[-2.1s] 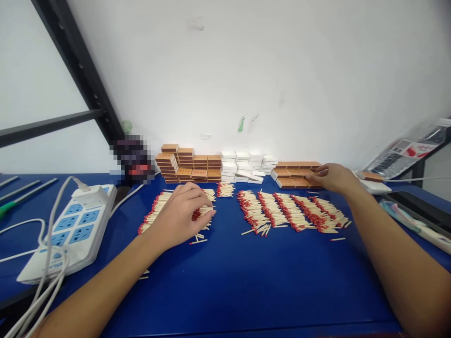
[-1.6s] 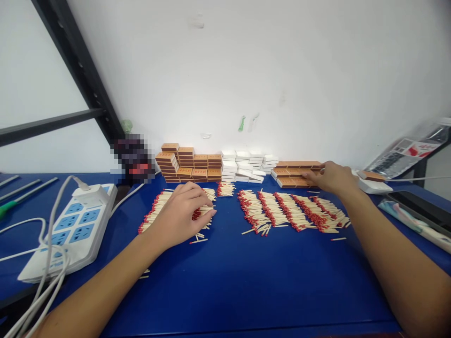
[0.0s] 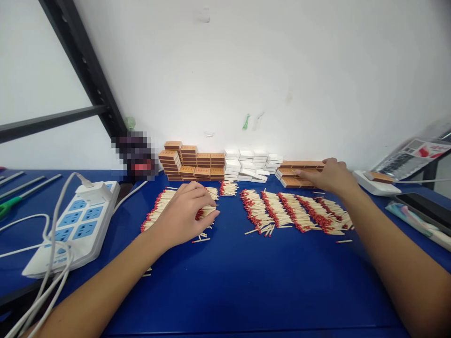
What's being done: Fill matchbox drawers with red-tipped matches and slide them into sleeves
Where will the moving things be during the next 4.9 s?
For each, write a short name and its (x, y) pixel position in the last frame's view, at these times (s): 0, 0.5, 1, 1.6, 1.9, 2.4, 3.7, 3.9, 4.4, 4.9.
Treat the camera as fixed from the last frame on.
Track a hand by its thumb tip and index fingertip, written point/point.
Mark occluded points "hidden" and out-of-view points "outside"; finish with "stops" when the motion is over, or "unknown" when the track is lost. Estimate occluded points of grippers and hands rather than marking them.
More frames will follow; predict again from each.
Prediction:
white matchbox drawer: (263, 172) (263, 172) (263, 172) (263, 172) (263, 172) (262, 171) (231, 214) (230, 207) stops
red-tipped match: (251, 231) (251, 231) (251, 231) (251, 231) (251, 231) (251, 231) (251, 231) (250, 232) (249, 199) hidden
left hand: (218, 211)/(215, 211) (218, 212)/(215, 212) (218, 211)/(215, 211) (217, 212)/(215, 212) (217, 211)/(215, 212) (217, 211)/(215, 212) (224, 225)/(224, 214) (222, 217)/(222, 205) stops
right hand: (294, 169)/(321, 164) (298, 173)/(316, 164) (310, 176)/(324, 168) (306, 177)/(327, 169) (308, 173)/(327, 168) (267, 173)/(263, 172) (243, 218)/(243, 221) (249, 227)/(253, 229) (245, 201)/(248, 205) (275, 231)/(280, 233)

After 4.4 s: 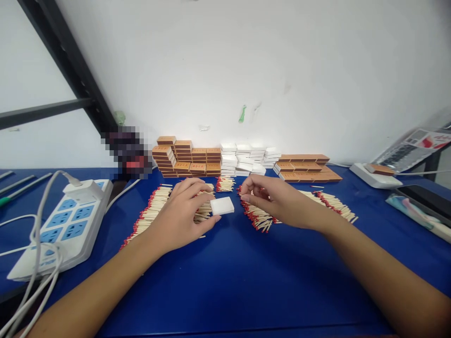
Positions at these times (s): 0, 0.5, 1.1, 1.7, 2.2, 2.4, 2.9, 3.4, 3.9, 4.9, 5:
white matchbox drawer: (222, 206) (224, 207) (225, 209) (227, 209) (227, 209) (228, 211) (237, 224) (234, 223) (235, 222) (237, 228) (237, 229)
small bunch of red-tipped matches: hidden (272, 229) (269, 231) (265, 230) (264, 225) (264, 226) (236, 214) (236, 220) (236, 226) hidden hidden
small bunch of red-tipped matches: hidden hidden hidden hidden hidden hidden hidden hidden (267, 225) (242, 226) (241, 228)
left hand: (218, 215)/(219, 201) (218, 216)/(217, 204) (218, 217)/(219, 205) (219, 218)/(220, 205) (220, 218)/(220, 206) (221, 219)/(222, 208) (231, 234)/(230, 221) (228, 233)/(228, 220) (229, 232)/(228, 219) (232, 237)/(232, 225) (232, 237)/(232, 224)
right hand: (240, 197)/(244, 201) (272, 228)/(277, 230) (273, 232)/(273, 229) (267, 236)/(264, 229) (266, 231)/(268, 228) (266, 228)/(272, 227) (233, 225)/(241, 223) (237, 224)/(241, 224) (277, 229)/(276, 226) (252, 229)/(255, 232) (251, 230)/(254, 233)

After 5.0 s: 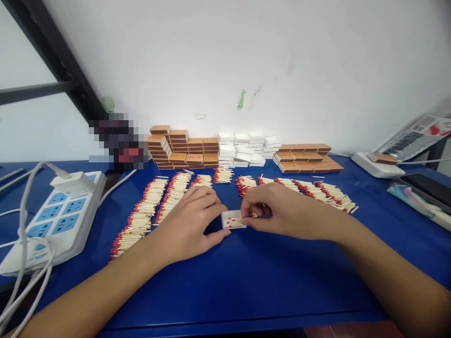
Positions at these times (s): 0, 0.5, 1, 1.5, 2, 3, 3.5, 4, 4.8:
small bunch of red-tipped matches: hidden hidden (262, 219) (262, 220) (260, 219) (234, 216) (233, 221) hidden hidden
right hand: (249, 222)/(252, 224) (253, 217)/(255, 220) (279, 217)/(272, 219) (270, 219)/(264, 217) (267, 219)/(269, 222) (251, 221)/(253, 226) (245, 221)/(249, 225) (239, 218)/(245, 222) (241, 216)/(245, 222)

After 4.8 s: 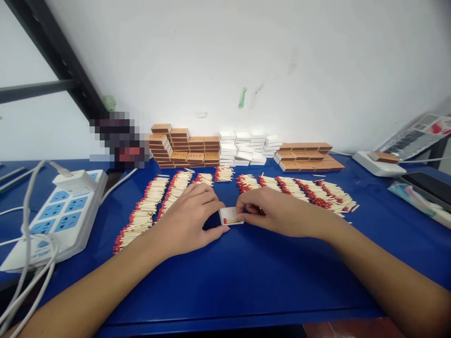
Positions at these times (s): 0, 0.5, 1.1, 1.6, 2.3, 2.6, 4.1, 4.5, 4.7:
small bunch of red-tipped matches: hidden (257, 210) (256, 210) (256, 212) (253, 210) (237, 224) hidden hidden hidden
right hand: (242, 215)/(246, 220) (264, 212)/(265, 214) (258, 212)/(263, 214) (261, 215)/(267, 215) (253, 212)/(262, 215) (242, 217)/(243, 220) (268, 211)/(273, 213) (271, 213)/(271, 214) (271, 210)/(269, 213)

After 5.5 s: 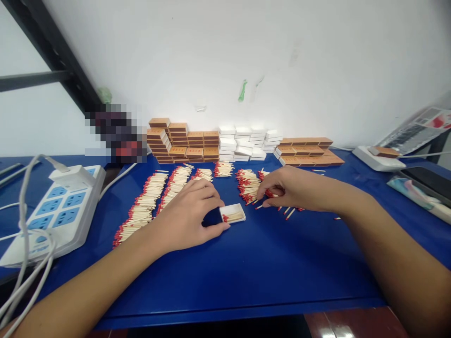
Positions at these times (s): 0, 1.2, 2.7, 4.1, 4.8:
small bunch of red-tipped matches: (256, 202) (253, 201) (253, 205) (260, 212) (240, 209)
right hand: (263, 205)/(261, 205) (262, 198)/(260, 203) (254, 209)/(252, 209) (265, 211)/(273, 214) (249, 213)/(257, 215)

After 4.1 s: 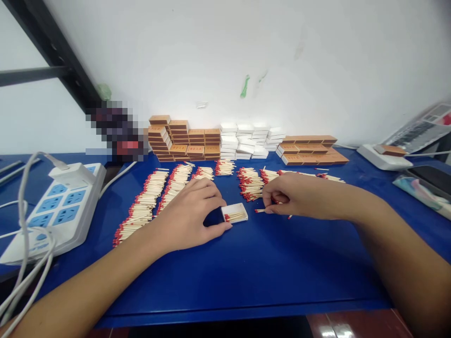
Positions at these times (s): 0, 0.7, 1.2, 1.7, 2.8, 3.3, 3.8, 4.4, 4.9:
small bunch of red-tipped matches: (262, 210) (242, 208) hidden hidden hidden hidden hidden hidden hidden
small bunch of red-tipped matches: hidden hidden hidden (260, 198) (238, 211) hidden hidden hidden hidden
right hand: (267, 210)/(275, 213) (251, 211)/(259, 214) (256, 197)/(260, 201) (275, 202)/(276, 206) (247, 212)/(250, 214) (257, 198)/(260, 200) (268, 203)/(273, 206) (264, 202)/(269, 205) (267, 201)/(267, 203)

